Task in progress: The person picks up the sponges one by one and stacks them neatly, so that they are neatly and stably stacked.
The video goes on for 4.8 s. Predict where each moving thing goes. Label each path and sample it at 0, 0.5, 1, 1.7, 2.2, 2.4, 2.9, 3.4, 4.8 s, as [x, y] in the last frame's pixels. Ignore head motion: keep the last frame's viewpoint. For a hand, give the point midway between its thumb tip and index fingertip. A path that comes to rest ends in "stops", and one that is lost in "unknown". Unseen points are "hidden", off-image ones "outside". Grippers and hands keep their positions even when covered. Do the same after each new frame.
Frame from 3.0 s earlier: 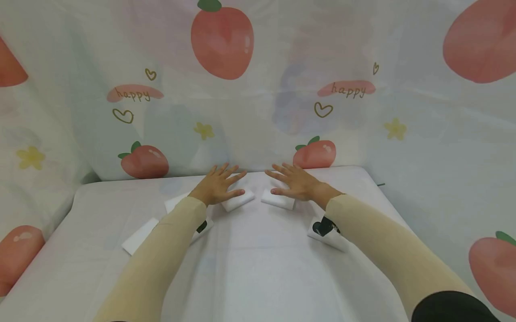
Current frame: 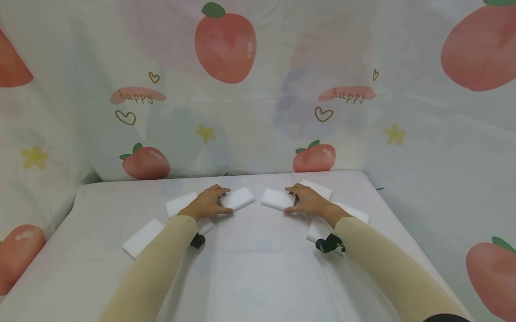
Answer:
white rectangular sponge: [238, 199] [238, 199] [239, 200] [238, 199] [250, 208] [254, 214] [260, 225] stops
left hand: [241, 201] [242, 202] [242, 202] [242, 203] [254, 210] [257, 215] [264, 225] stops

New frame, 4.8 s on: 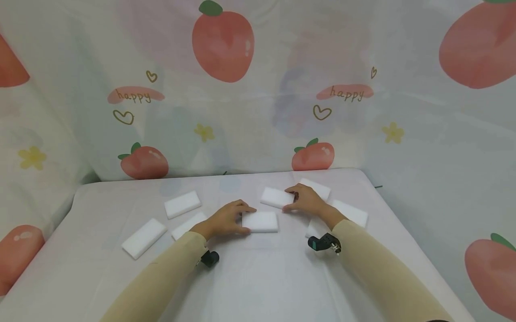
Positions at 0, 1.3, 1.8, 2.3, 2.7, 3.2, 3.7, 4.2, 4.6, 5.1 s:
white rectangular sponge: [277, 198] [276, 201] [275, 201] [273, 204] [271, 205] [267, 210] [265, 212] [261, 214] stops
right hand: [293, 200] [293, 202] [290, 202] [289, 204] [287, 206] [283, 209] [280, 212] [277, 213] stops

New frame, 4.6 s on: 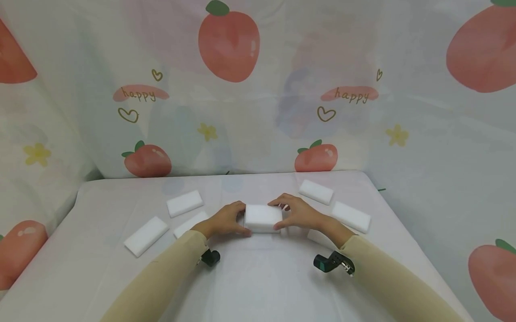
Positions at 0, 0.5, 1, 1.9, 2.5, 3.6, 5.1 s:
right hand: [279, 216] [278, 217] [277, 217] [277, 219] [276, 219] [285, 217] [342, 236]

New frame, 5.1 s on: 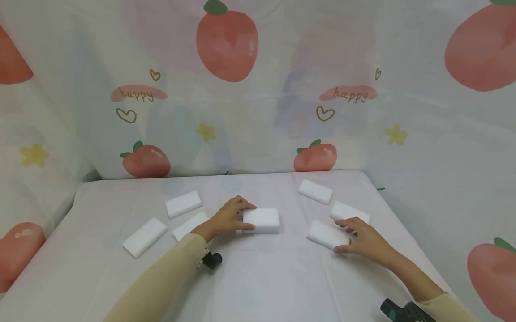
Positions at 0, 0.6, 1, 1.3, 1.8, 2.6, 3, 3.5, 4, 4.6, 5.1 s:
white rectangular sponge: [327, 236] [328, 236] [329, 235] [329, 235] [328, 235] [326, 230] [324, 223] [316, 218] [310, 214] [295, 208] [286, 209]
right hand: [341, 236] [341, 240] [340, 240] [340, 240] [340, 240] [337, 232] [335, 225] [329, 220] [323, 216] [310, 210] [300, 210]

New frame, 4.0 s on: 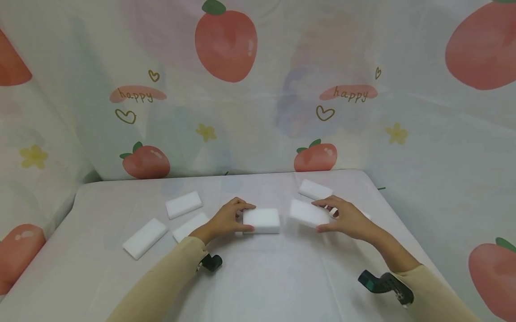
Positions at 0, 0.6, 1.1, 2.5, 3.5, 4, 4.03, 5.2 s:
white rectangular sponge: [310, 215] [295, 209] [286, 210] [266, 213] [262, 213] stops
right hand: [323, 216] [310, 210] [300, 210] [280, 213] [275, 213] stops

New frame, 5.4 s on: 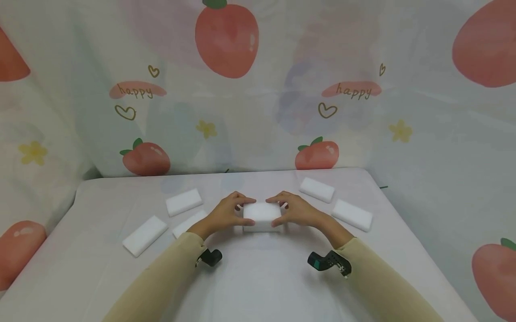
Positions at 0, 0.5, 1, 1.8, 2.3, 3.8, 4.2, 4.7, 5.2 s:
white rectangular sponge: [352, 216] [352, 216] [352, 216] [352, 216] [351, 213] [352, 214] [354, 212] [353, 208] [346, 200]
right hand: [277, 212] [291, 209] [318, 204] [363, 209] [363, 216] [363, 217] [365, 216] [364, 210] [356, 202]

